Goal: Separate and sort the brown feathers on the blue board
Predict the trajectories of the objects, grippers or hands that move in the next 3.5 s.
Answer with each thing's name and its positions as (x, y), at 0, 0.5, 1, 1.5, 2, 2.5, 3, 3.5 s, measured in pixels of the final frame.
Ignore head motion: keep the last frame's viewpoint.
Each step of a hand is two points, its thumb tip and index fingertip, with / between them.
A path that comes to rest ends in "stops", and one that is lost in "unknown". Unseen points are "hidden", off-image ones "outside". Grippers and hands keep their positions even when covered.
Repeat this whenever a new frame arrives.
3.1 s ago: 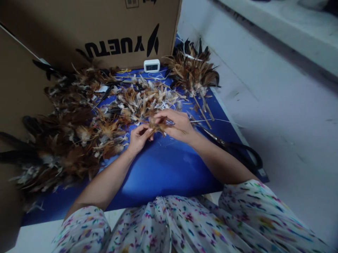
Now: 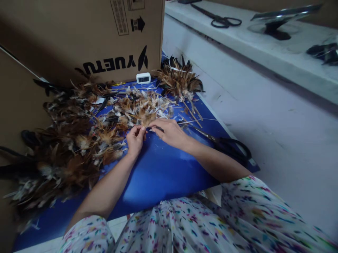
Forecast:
small bunch of brown feathers: (144, 118) (144, 118) (145, 118) (141, 120) (135, 122) (138, 117) (134, 117) (135, 117)
left hand: (145, 127)/(145, 130) (147, 129)/(148, 131) (148, 130)/(149, 131) (147, 129)/(147, 132) (147, 129)/(143, 134) (143, 126)/(137, 126) (143, 126)/(138, 127) (144, 126)/(140, 127)
right hand: (154, 128)/(148, 129) (152, 125)/(147, 124) (153, 127)/(148, 126) (158, 118)/(152, 115) (165, 117)/(161, 117) (161, 133)/(162, 134) (164, 132)/(163, 134) (168, 130)/(167, 127)

